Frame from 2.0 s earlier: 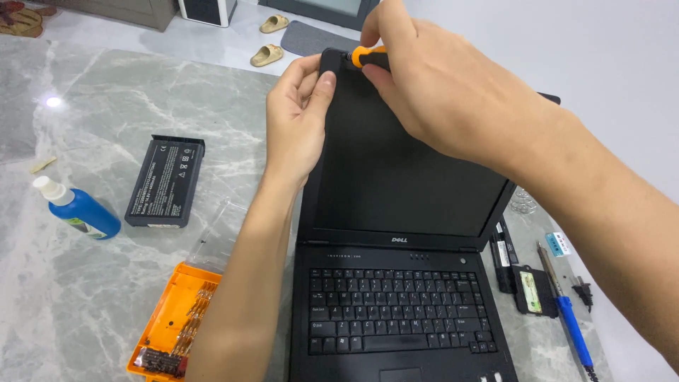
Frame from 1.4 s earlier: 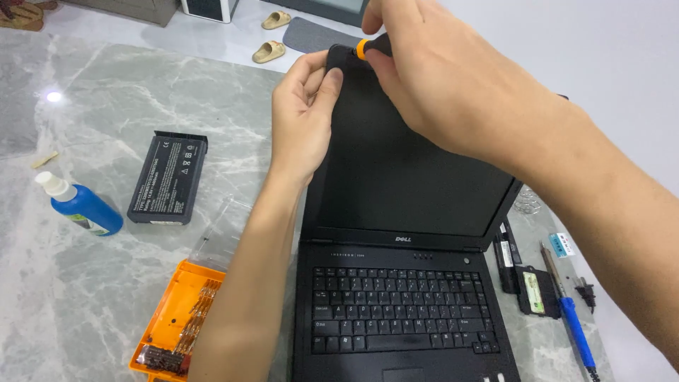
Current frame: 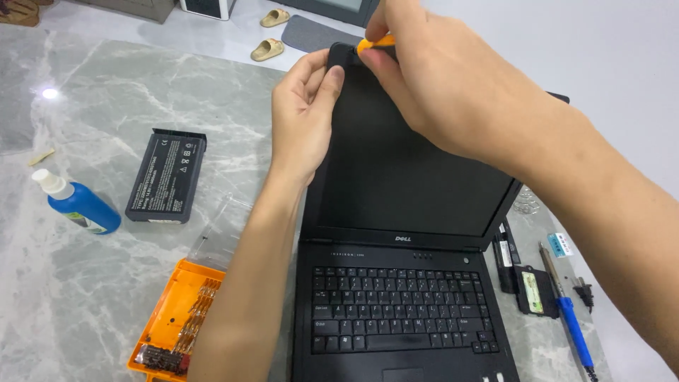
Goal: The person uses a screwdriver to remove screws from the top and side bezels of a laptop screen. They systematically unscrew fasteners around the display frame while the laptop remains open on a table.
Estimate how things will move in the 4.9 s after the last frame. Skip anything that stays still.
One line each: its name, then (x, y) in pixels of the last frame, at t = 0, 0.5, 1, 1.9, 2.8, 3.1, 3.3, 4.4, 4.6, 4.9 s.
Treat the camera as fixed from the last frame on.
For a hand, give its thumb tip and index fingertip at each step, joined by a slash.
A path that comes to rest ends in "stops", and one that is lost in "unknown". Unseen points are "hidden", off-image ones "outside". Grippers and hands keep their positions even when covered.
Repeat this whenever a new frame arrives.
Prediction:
orange and black screwdriver: (373, 45) (370, 59) (381, 59) (375, 47) (373, 46) (376, 52) (385, 49) (369, 46) (376, 59) (371, 50)
right hand: (373, 56)/(382, 39) (358, 71)/(379, 51) (392, 70)/(381, 58) (373, 53)/(394, 38) (374, 47)/(376, 35) (382, 63)/(376, 47) (376, 68)/(383, 32) (374, 49)/(389, 45) (371, 54)/(371, 59) (375, 47)/(392, 35)

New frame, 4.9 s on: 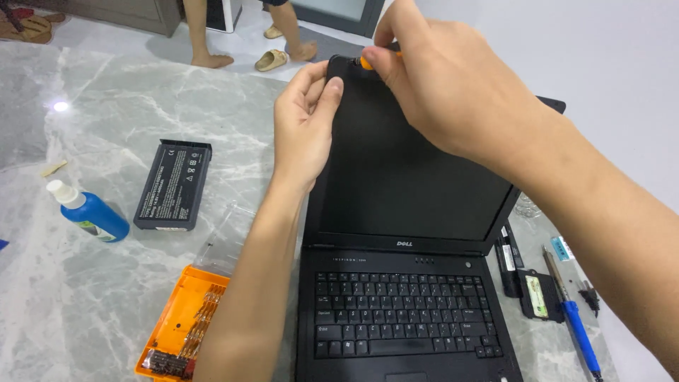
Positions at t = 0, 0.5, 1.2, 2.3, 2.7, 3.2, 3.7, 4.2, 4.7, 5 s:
orange and black screwdriver: (367, 62) (394, 73) (583, 191) (528, 205) (519, 208) (546, 191) (574, 106) (576, 104) (576, 102) (560, 86)
black Dell laptop: (404, 243) (408, 243) (423, 240) (430, 233) (432, 235) (441, 236) (429, 240) stops
left hand: (338, 80)/(342, 65) (340, 80)/(345, 63) (343, 75)/(343, 71) (353, 85)/(342, 73) (344, 68)/(341, 74) (362, 67)/(348, 32) (476, 101)/(470, 88) (476, 99)/(468, 95) stops
right hand: (370, 59)/(387, 47) (402, 86)/(385, 72) (594, 187)/(593, 180) (543, 200)/(537, 196) (533, 205)/(527, 199) (562, 189)/(556, 180) (580, 112)/(582, 99) (586, 106)/(586, 97) (579, 104)/(585, 96) (548, 98)/(558, 85)

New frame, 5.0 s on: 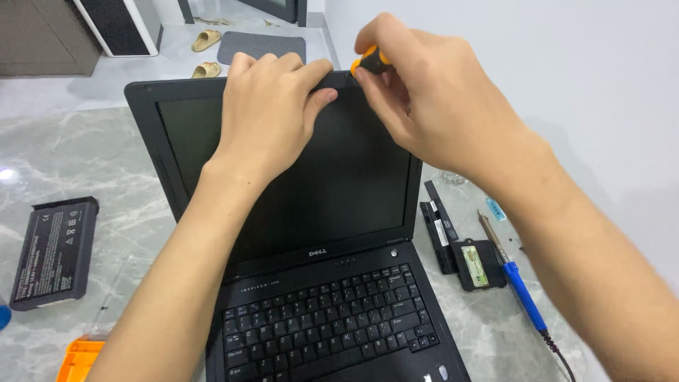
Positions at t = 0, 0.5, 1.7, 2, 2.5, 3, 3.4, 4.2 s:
orange and black screwdriver: (370, 62) (365, 69) (361, 79) (373, 80) (372, 78) (374, 75) (375, 76) (369, 74)
right hand: (364, 77)/(367, 61) (382, 57)/(377, 53) (364, 88)/(381, 65) (381, 91)/(372, 72) (373, 92)/(373, 74) (366, 91)/(376, 61) (356, 99)/(376, 48) (359, 89)/(378, 60)

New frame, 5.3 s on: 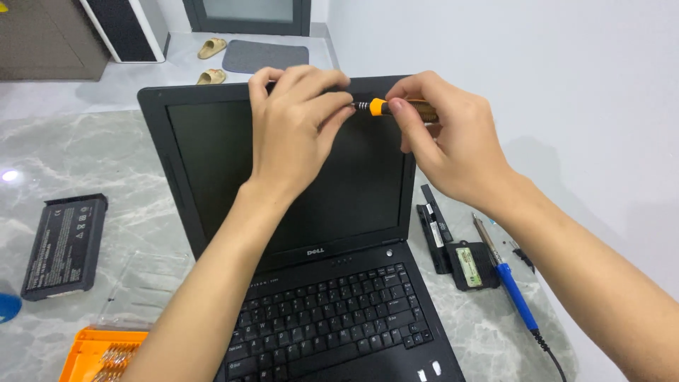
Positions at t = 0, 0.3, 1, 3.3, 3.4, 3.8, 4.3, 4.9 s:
orange and black screwdriver: (393, 108) (371, 219) (370, 354) (295, 294) (311, 291) (429, 235) (432, 233) (469, 85)
black Dell laptop: (315, 250) (315, 250) (315, 250) (315, 250) (315, 250) (315, 250) (315, 250) (308, 235)
left hand: (350, 106)/(350, 103) (315, 216)/(309, 221) outside (286, 278)/(301, 274) (301, 274)/(315, 268) (417, 229)/(425, 220) (382, 113)/(382, 87) (406, 90)/(379, 95)
right hand: (396, 105)/(393, 108) (392, 218)/(379, 212) (381, 351)/(371, 347) unknown

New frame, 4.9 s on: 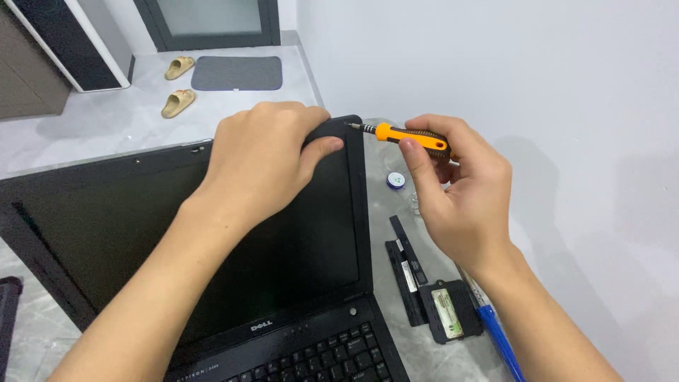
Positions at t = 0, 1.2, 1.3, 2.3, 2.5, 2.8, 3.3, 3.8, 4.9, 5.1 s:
orange and black screwdriver: (401, 136) (367, 142) (362, 135) (375, 140) (376, 122) (380, 126) (381, 130) (388, 127) (381, 129) (368, 131)
left hand: (336, 138)/(305, 147) (336, 136)/(299, 152) (335, 137)/(298, 152) (338, 138)/(300, 152) (339, 137)/(299, 153) (336, 139)/(301, 150) (336, 137)/(302, 148) (321, 134)/(309, 141) (321, 134)/(326, 120) (322, 133)/(321, 137)
right hand: (409, 142)/(407, 129) (361, 170)/(376, 136) (369, 147)/(370, 130) (374, 155)/(357, 131) (376, 130)/(392, 107) (385, 139)/(373, 123) (387, 148)/(379, 133) (387, 135)/(395, 129) (382, 139)/(383, 128) (380, 136)/(367, 130)

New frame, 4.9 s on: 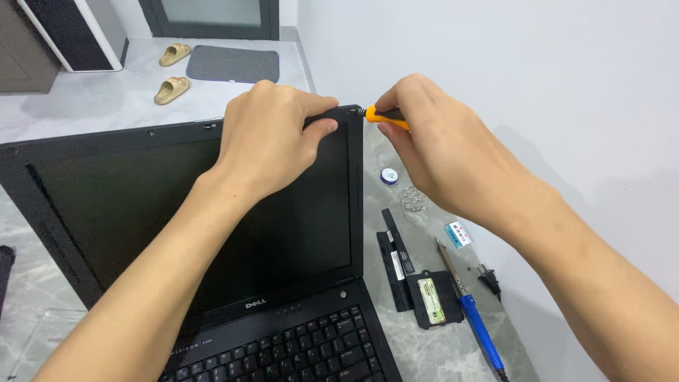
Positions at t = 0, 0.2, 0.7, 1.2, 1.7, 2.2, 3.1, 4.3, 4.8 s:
orange and black screwdriver: (386, 117) (374, 117) (381, 114) (383, 119) (385, 112) (379, 116) (368, 109) (384, 113) (386, 109)
left hand: (328, 120)/(332, 108) (328, 120)/(327, 124) (326, 118)/(309, 133) (326, 119)/(313, 132) stops
right hand: (386, 126)/(387, 117) (385, 123)/(373, 117) (379, 121)/(381, 118) (386, 128)/(363, 114) (387, 121)/(386, 116) (382, 121)/(387, 116) (385, 115)/(373, 118) (380, 120)/(373, 110) (380, 112)/(390, 116)

